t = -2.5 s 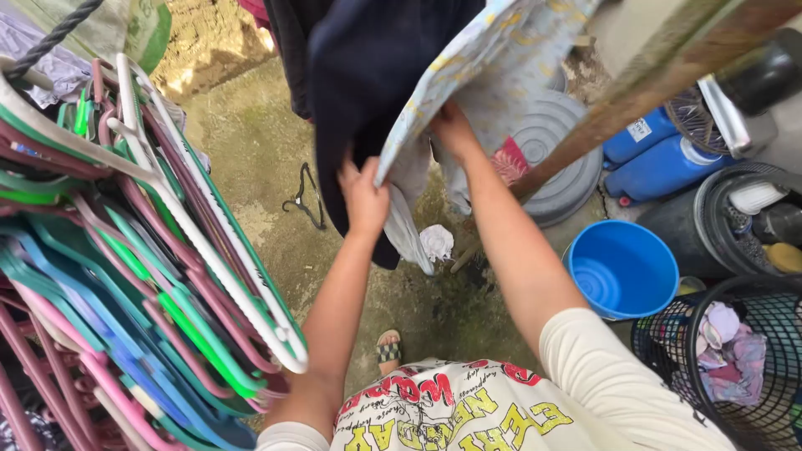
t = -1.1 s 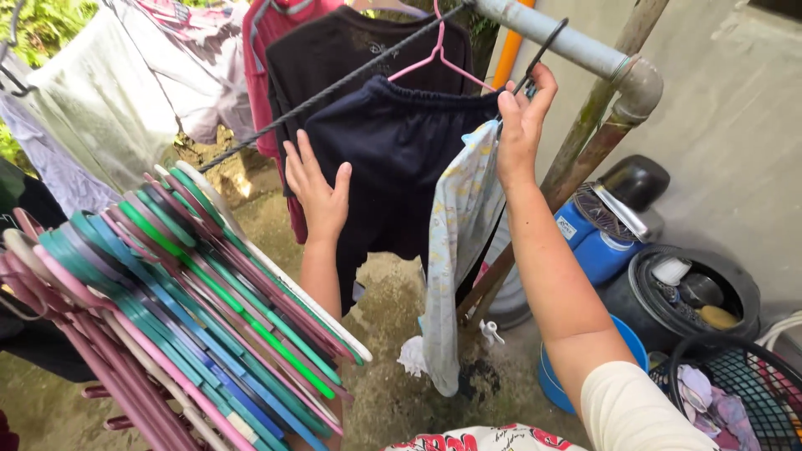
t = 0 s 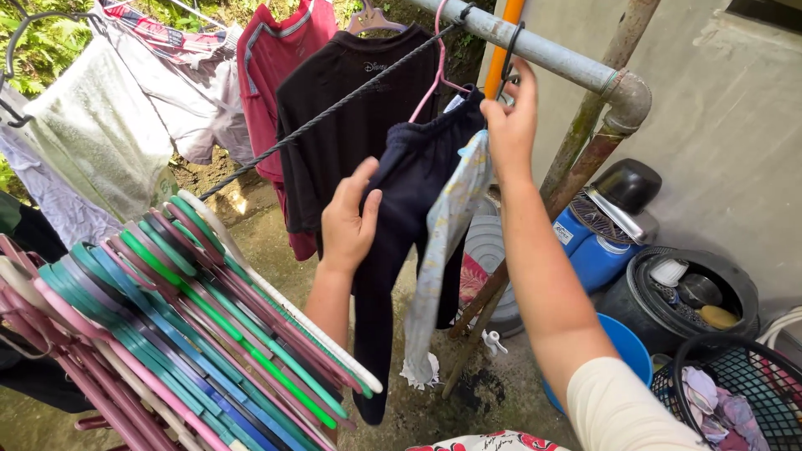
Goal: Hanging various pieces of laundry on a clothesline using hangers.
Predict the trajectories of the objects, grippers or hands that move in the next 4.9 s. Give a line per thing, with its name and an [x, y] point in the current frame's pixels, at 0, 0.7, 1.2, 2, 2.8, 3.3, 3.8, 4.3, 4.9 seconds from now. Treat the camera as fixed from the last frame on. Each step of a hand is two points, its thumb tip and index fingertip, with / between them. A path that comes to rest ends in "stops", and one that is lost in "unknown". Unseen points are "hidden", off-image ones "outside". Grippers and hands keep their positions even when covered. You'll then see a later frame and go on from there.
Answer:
light blue patterned pants on black hanger: [449, 219] [418, 364] stops
navy pants on pink hanger: [407, 200] [404, 204] [377, 366] stops
pink and lilac patterned shorts: [739, 420] [739, 420] [739, 420] [739, 420] [745, 426] outside outside outside outside
left hand: [378, 190]/[366, 162] [381, 205]/[377, 181] [399, 273]/[374, 246] outside outside [781, 444]/outside outside outside outside
right hand: [486, 107]/[515, 61] [382, 159]/[405, 104] [384, 240]/[407, 192] outside outside outside outside outside outside

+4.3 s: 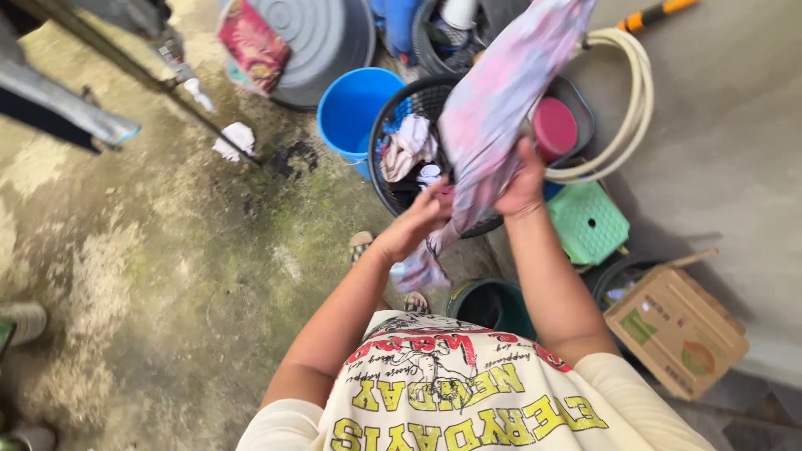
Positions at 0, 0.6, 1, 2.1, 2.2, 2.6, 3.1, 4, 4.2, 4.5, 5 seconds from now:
pink and lilac patterned shorts: [495, 119] [233, 280] [57, 413] outside outside outside outside outside outside outside outside
left hand: [439, 210]/[449, 188] [182, 295]/[193, 267] outside outside outside outside outside outside outside outside outside
right hand: [537, 140]/[501, 112] [249, 312]/[224, 285] [136, 346]/[154, 348] outside outside outside outside outside outside outside outside

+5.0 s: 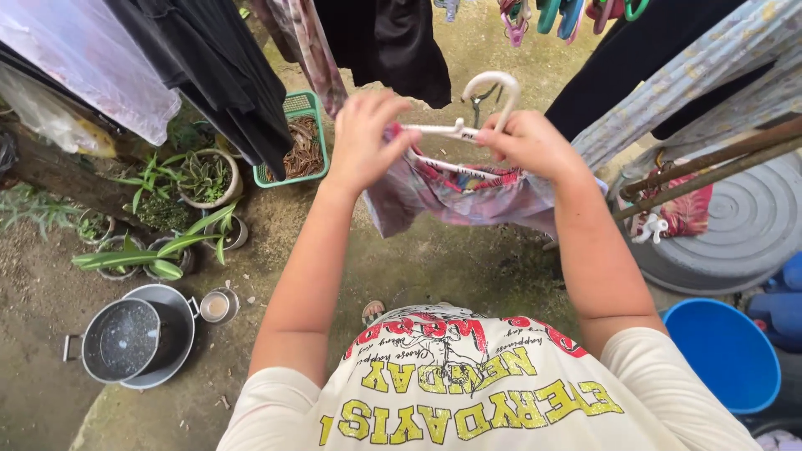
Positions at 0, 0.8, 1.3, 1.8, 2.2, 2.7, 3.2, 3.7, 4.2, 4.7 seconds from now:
light blue patterned pants on black hanger: [695, 75] [695, 75] [695, 75] [695, 75] [695, 75] [695, 75] [695, 75] outside outside outside
navy pants on pink hanger: [620, 56] [620, 56] [620, 56] [620, 56] outside outside outside outside stops
pink and lilac patterned shorts: [457, 194] [439, 219] [581, 275] [775, 199] outside outside outside outside outside outside
white plastic hanger: [457, 133] [469, 165] [638, 183] outside outside outside outside outside outside outside
left hand: [417, 136]/[405, 109] [414, 129]/[408, 114] [571, 165]/[586, 126] [772, 11]/outside outside outside outside outside outside outside
right hand: [479, 141]/[484, 152] [516, 256]/[509, 223] [675, 308]/[648, 269] outside outside outside outside outside outside outside

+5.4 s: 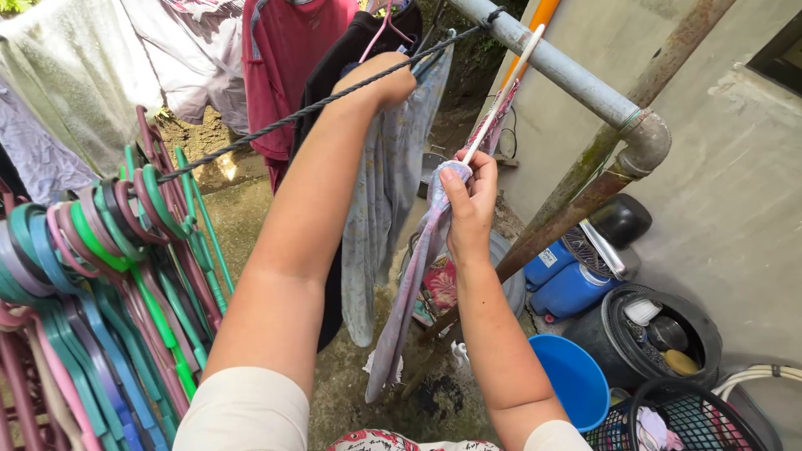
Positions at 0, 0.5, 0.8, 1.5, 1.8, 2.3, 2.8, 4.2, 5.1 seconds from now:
light blue patterned pants on black hanger: [388, 175] [345, 337] stops
pink and lilac patterned shorts: [429, 238] [430, 241] [426, 237] [427, 251] [380, 384] stops
white plastic hanger: [499, 106] [500, 106] [492, 104] [494, 109] [484, 147] hidden hidden hidden hidden
black long-sleeved Disney shirt: [332, 69] [332, 69] [361, 40] [345, 33] [349, 114] hidden hidden hidden hidden
left hand: [403, 80]/[400, 85] [412, 65]/[410, 51] [337, 59]/[318, 56] [325, 37]/[298, 5] [319, 86]/[294, 81] outside outside outside outside
right hand: [449, 172]/[463, 155] [451, 178]/[463, 158] [446, 175]/[459, 154] [461, 195]/[472, 168] [486, 323]/[510, 273] outside outside outside outside

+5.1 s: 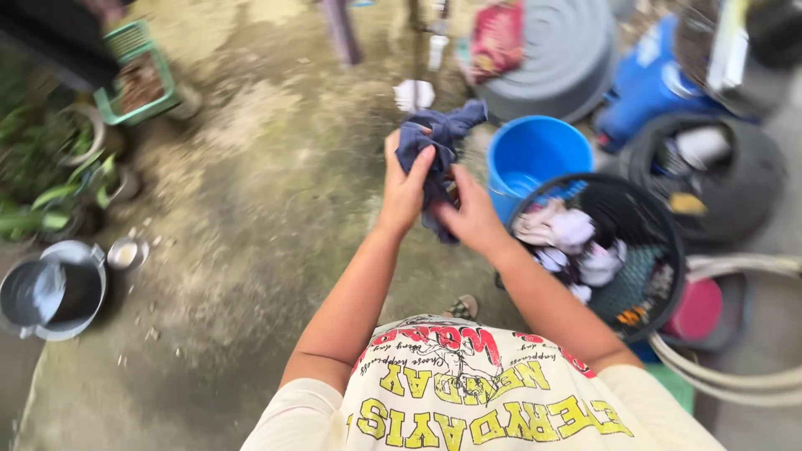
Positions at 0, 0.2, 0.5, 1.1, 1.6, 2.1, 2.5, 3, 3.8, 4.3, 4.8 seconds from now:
small slate blue shirt: [435, 150] [351, 175] [267, 207] [177, 154] [156, 102] [95, 79] [81, 48] [107, 81] [119, 38] [147, 19] outside
left hand: [430, 150]/[421, 132] [273, 152]/[265, 141] [83, 200]/[99, 198] [148, 175]/[122, 150] [53, 61]/[65, 53] outside outside outside outside outside outside
right hand: [432, 214]/[446, 171] [391, 154]/[372, 147] [327, 101]/[313, 97] [91, 69]/[80, 79] outside [65, 51]/[67, 50] outside [49, 17]/[65, 33] [132, 39]/[121, 17] outside outside

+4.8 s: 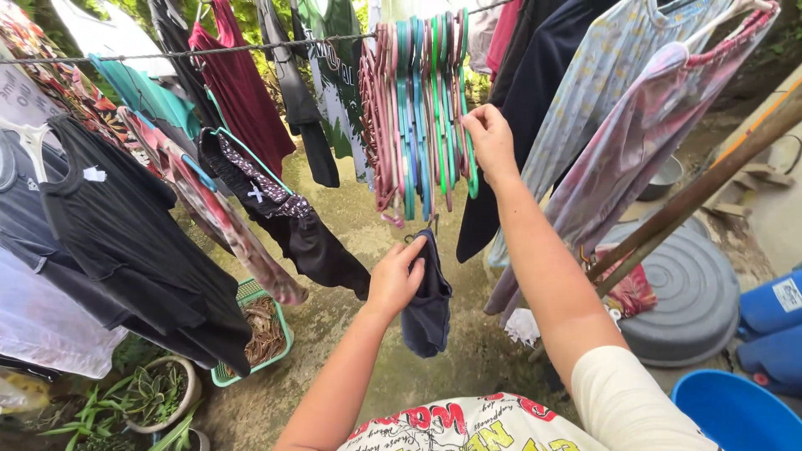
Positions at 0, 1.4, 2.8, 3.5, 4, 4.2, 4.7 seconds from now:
small slate blue shirt: [426, 301] [434, 309] [436, 324] [420, 316] [412, 324] [405, 327] [417, 332]
green plastic hanger: [467, 125] [459, 266] [429, 280] [412, 283] [407, 290] [401, 296] [413, 297]
left hand: [421, 262]/[425, 237] [387, 271]/[384, 244] [400, 298]/[384, 288] [374, 302]/[360, 305] [373, 306]/[349, 299] [358, 309]/[330, 306] [323, 336]/[320, 344]
right hand: [464, 115]/[463, 122] [476, 281]/[476, 286] [441, 285]/[445, 280] [478, 275]/[472, 269] [462, 297]/[471, 295] [458, 301]/[467, 296] [477, 295]/[479, 297]

